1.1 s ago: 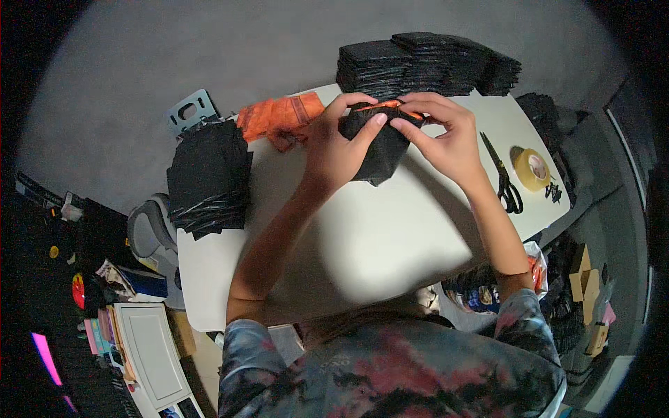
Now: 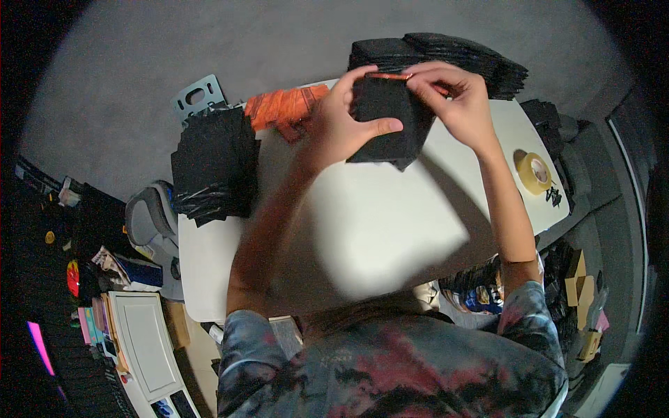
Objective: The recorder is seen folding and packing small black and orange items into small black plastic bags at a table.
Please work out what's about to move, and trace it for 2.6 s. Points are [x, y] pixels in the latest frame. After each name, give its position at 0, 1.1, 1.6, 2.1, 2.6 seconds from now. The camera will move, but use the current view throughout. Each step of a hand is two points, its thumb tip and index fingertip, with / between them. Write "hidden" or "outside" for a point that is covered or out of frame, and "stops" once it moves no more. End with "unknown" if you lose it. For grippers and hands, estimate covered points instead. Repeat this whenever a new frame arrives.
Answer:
small black plastic bag: [389, 120] [375, 167] [383, 168] [381, 168] [375, 173]
left hand: [396, 121]/[375, 72] [364, 190]/[348, 149] [352, 200]/[359, 177] [350, 200]/[348, 195] [358, 151]/[342, 153]
right hand: [408, 95]/[404, 90] [383, 212]/[392, 204] [394, 220]/[394, 210] [397, 214]/[402, 210] [399, 143]/[408, 148]

